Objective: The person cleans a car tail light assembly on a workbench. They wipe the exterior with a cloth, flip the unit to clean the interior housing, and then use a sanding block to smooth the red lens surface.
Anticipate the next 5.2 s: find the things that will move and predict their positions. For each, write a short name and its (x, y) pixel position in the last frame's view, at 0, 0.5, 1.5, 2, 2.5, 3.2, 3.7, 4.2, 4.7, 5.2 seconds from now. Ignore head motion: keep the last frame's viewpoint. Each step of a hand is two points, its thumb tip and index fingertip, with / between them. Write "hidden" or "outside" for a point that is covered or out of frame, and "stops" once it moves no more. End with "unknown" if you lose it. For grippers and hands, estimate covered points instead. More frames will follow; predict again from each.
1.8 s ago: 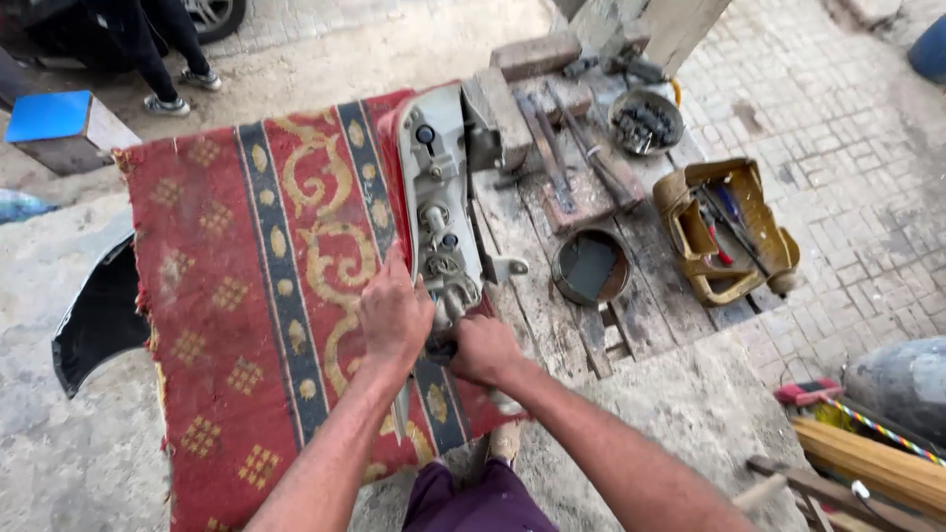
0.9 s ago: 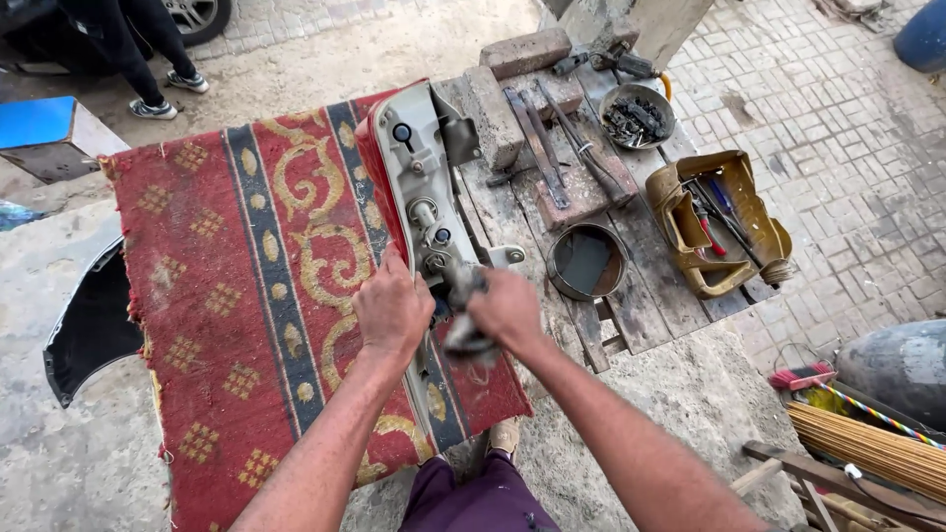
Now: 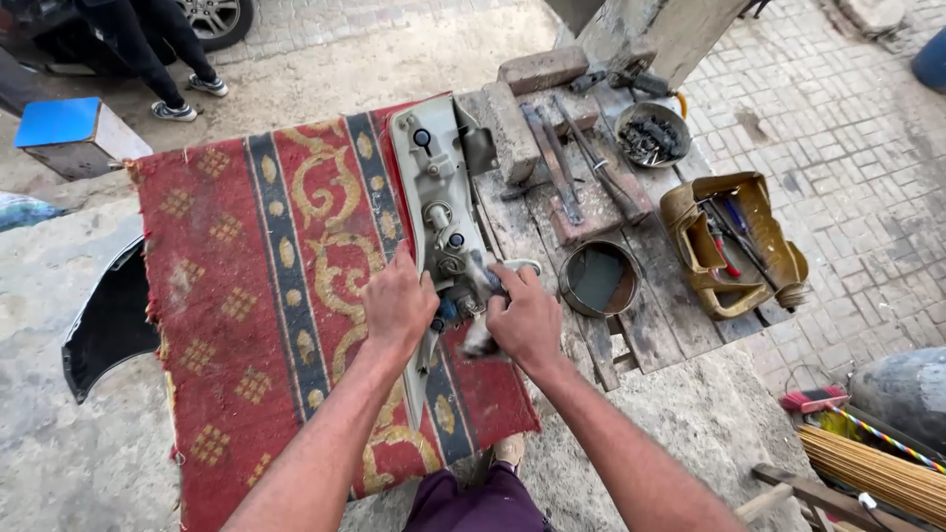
red and clear car tail light: (440, 233) (434, 233) (439, 226) (445, 264) (453, 281) (465, 281) (470, 250) (471, 272) (452, 270) (421, 244)
dirty grey cloth: (482, 313) (466, 292) (473, 288) (445, 198) (440, 239) (429, 170) (526, 216) (547, 233) (552, 221) (536, 272)
left hand: (426, 279)/(406, 249) (422, 285)/(400, 248) (434, 289)/(410, 250) (441, 305)/(418, 277) (444, 314)/(426, 298) (446, 331)/(427, 293) (439, 327)/(421, 296) (460, 278)/(428, 206) (443, 246)/(421, 172) (369, 202)/(344, 181)
right hand: (501, 303)/(487, 272) (480, 310)/(469, 273) (493, 281)/(483, 230) (474, 197)/(466, 148) (461, 210)/(444, 171) (443, 216)/(427, 187) (538, 182)/(523, 160) (534, 222)/(522, 219) (571, 233)/(549, 192) (564, 272)/(537, 257)

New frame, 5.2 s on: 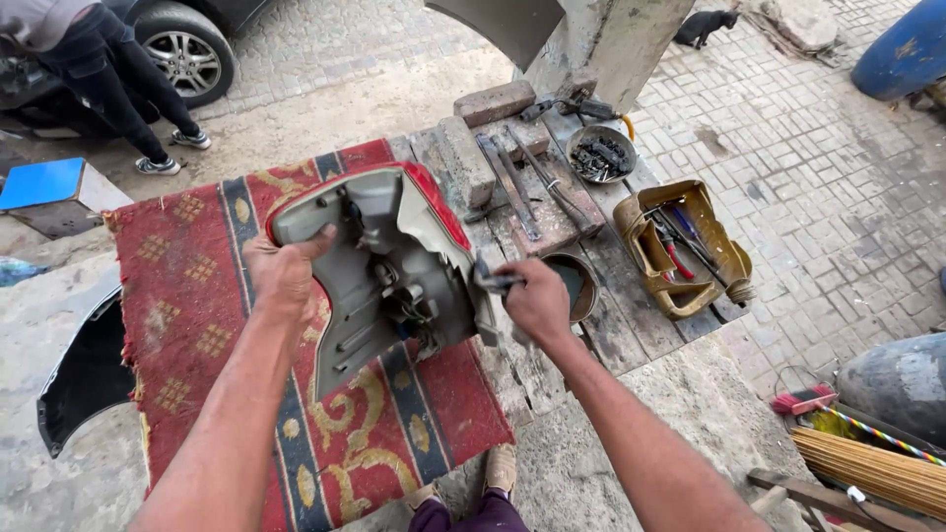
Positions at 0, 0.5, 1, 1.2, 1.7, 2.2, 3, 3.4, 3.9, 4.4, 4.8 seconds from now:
red and clear car tail light: (381, 269) (385, 258) (361, 251) (353, 251) (338, 249) (351, 255) (356, 237) (393, 281) (386, 301) (373, 311) (356, 300)
dirty grey cloth: (494, 288) (456, 213) (476, 241) (489, 269) (503, 235) (505, 280) (497, 359) (497, 326) (470, 312) (462, 313) (486, 330)
left hand: (329, 233)/(305, 215) (341, 231)/(319, 217) (292, 234)/(270, 223) (285, 232)/(260, 220) (262, 237)/(240, 226) (282, 236)/(259, 221) (288, 216)/(266, 201) (361, 259)/(349, 225) (349, 217)/(287, 245) (347, 246)/(334, 265) (316, 224)/(306, 243)
right hand: (520, 287)/(493, 274) (491, 236)/(451, 214) (497, 269)/(473, 249) (498, 280)/(490, 276) (517, 256)/(495, 228) (529, 272)/(513, 277) (490, 321)/(501, 310) (501, 321)/(494, 316) (465, 311)/(449, 295) (469, 322)/(453, 305) (491, 332)/(481, 312)

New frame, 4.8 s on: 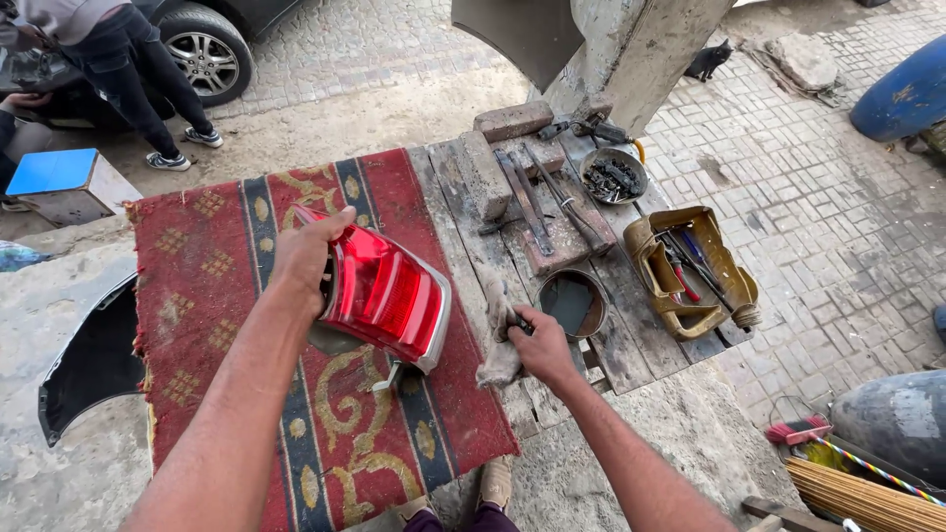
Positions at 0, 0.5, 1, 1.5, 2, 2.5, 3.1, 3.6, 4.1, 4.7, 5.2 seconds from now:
red and clear car tail light: (381, 296) (377, 299) (392, 290) (423, 265) (431, 267) (437, 272) (400, 276) (393, 270) (390, 266) stops
dirty grey cloth: (501, 334) (450, 315) (570, 239) (636, 214) (631, 224) stops
dark sanding pad: (568, 306) (568, 306) (568, 306) (568, 306) (567, 298) (580, 294) (573, 296) (396, 236) (393, 236) (387, 257) (373, 241)
left hand: (349, 219)/(336, 237) (342, 234)/(335, 248) (348, 233)/(338, 249) (392, 201)/(382, 215) (415, 224)/(405, 253) (419, 214)/(415, 261) (358, 220)/(368, 259) (357, 218)/(372, 270) (367, 217)/(380, 269) (361, 216)/(375, 266) (367, 220)/(382, 273)
right hand: (508, 335)/(499, 315) (463, 315)/(440, 285) (588, 256)/(577, 231) (608, 264)/(606, 249) (570, 311)/(574, 311) (581, 311)/(580, 299) (594, 286)/(602, 287) (391, 281)/(386, 249) (391, 285)/(397, 241) (383, 302)/(392, 256) (396, 257)/(397, 216)

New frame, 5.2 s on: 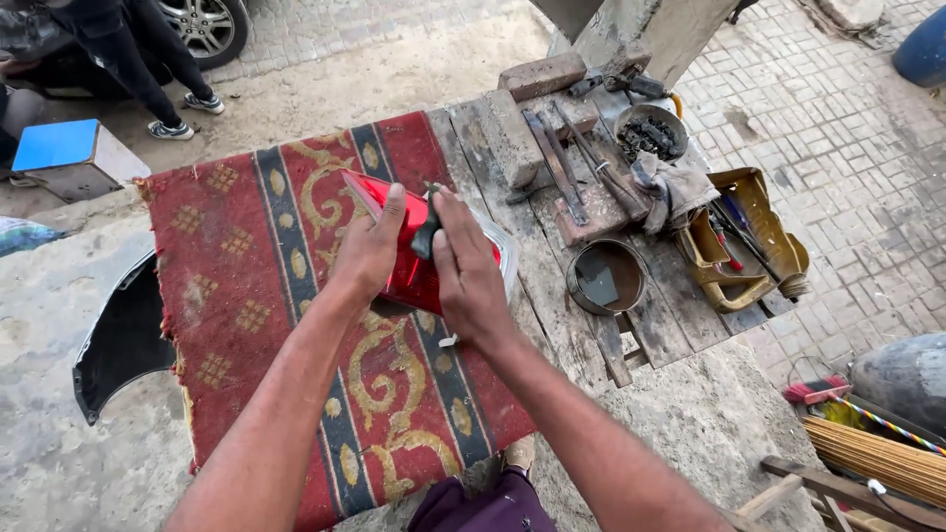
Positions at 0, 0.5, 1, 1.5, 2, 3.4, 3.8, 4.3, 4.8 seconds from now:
red and clear car tail light: (426, 251) (427, 248) (423, 250) (423, 250) (400, 253) (395, 258) (388, 259) (407, 255) (426, 252)
dark sanding pad: (430, 229) (431, 260) (387, 232) (392, 261) (408, 260) (438, 261) (441, 280) (432, 277) (407, 285)
left hand: (407, 199)/(421, 255) (389, 190)/(404, 259) (335, 171)/(399, 189) (351, 183)/(408, 234) (344, 193)/(368, 243) (331, 202)/(347, 236) (321, 212)/(337, 243) (357, 216)/(379, 244) (360, 195)/(401, 240)
right hand: (439, 239)/(437, 193) (427, 288)/(424, 240) (386, 253)/(376, 209) (398, 289)/(386, 242) (409, 282)/(411, 235) (441, 283)/(447, 239) (428, 308)/(446, 264) (411, 313)/(426, 267) (402, 335)/(391, 286)

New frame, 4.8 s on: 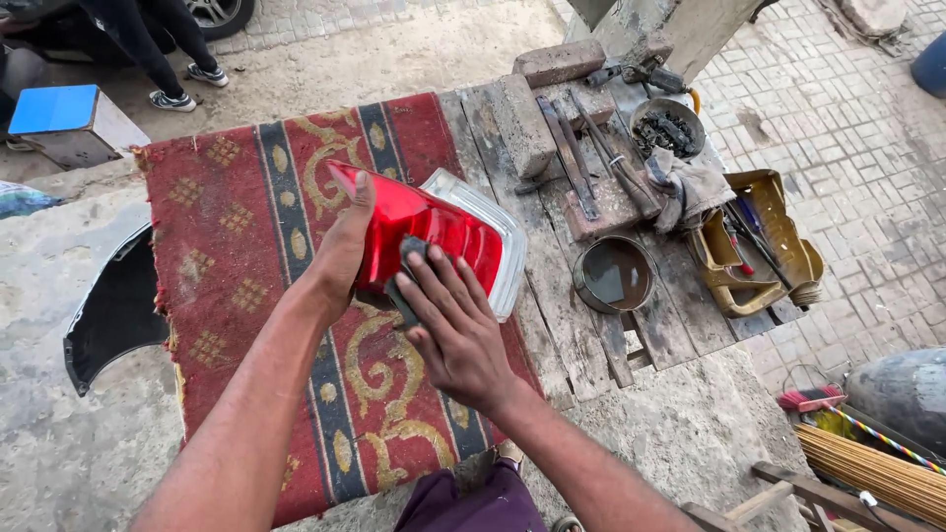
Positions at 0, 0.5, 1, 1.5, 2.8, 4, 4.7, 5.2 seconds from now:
dark sanding pad: (411, 278) (386, 240) (394, 251) (396, 246) (423, 213) (374, 257) (409, 253) (400, 239)
left hand: (365, 180)/(406, 230) (328, 159)/(418, 213) (358, 172)/(429, 202) (352, 183)/(417, 199) (363, 196)/(377, 237) (336, 189)/(381, 252) (360, 164)/(392, 241) (370, 183)/(403, 251)
right hand: (403, 330)/(393, 278) (372, 260)/(370, 222) (397, 262)/(380, 223) (400, 268)/(381, 226) (435, 221)/(417, 204) (387, 272)/(373, 223) (423, 272)/(417, 220) (408, 253)/(396, 209)

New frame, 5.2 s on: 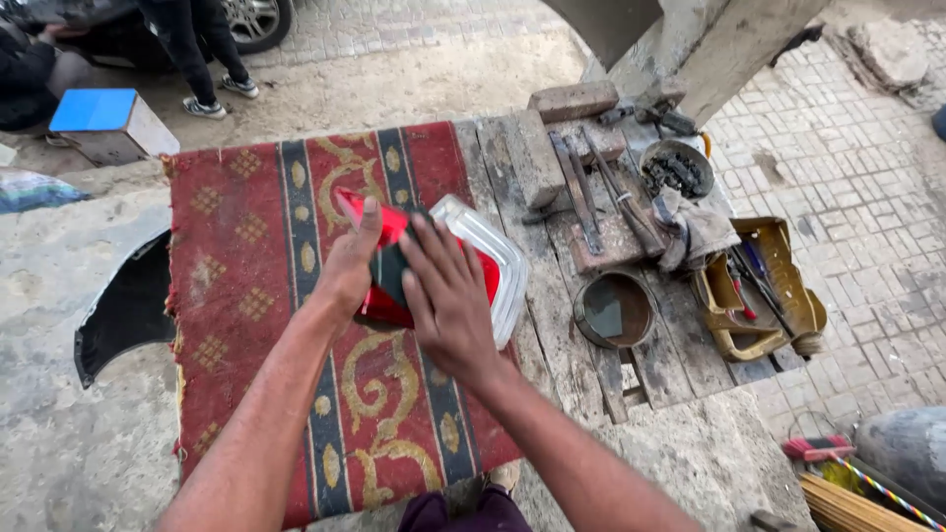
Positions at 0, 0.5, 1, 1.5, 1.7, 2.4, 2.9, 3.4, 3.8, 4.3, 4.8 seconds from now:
red and clear car tail light: (433, 269) (428, 270) (417, 268) (428, 270) (435, 267) (431, 267) (434, 266) (430, 263) (420, 269) (406, 276) (423, 266)
dark sanding pad: (399, 263) (412, 239) (411, 302) (411, 280) (396, 278) (388, 275) (390, 242) (393, 249) (439, 242) (421, 309) (469, 257)
left hand: (374, 209)/(402, 274) (381, 206)/(404, 272) (349, 205)/(367, 267) (363, 203)/(420, 233) (342, 200)/(410, 236) (322, 195)/(410, 227) (350, 195)/(423, 209) (352, 193)/(428, 211) (396, 230)/(393, 250) (338, 231)/(355, 250) (321, 231)/(340, 244)
right hand: (406, 276)/(398, 234) (424, 252)/(426, 210) (410, 340)/(402, 293) (393, 321)/(400, 272) (383, 319)/(377, 280) (390, 294)/(380, 256) (387, 258)/(382, 215) (399, 258)/(387, 217) (447, 247)/(440, 229) (392, 357)/(408, 296) (452, 279)/(472, 240)

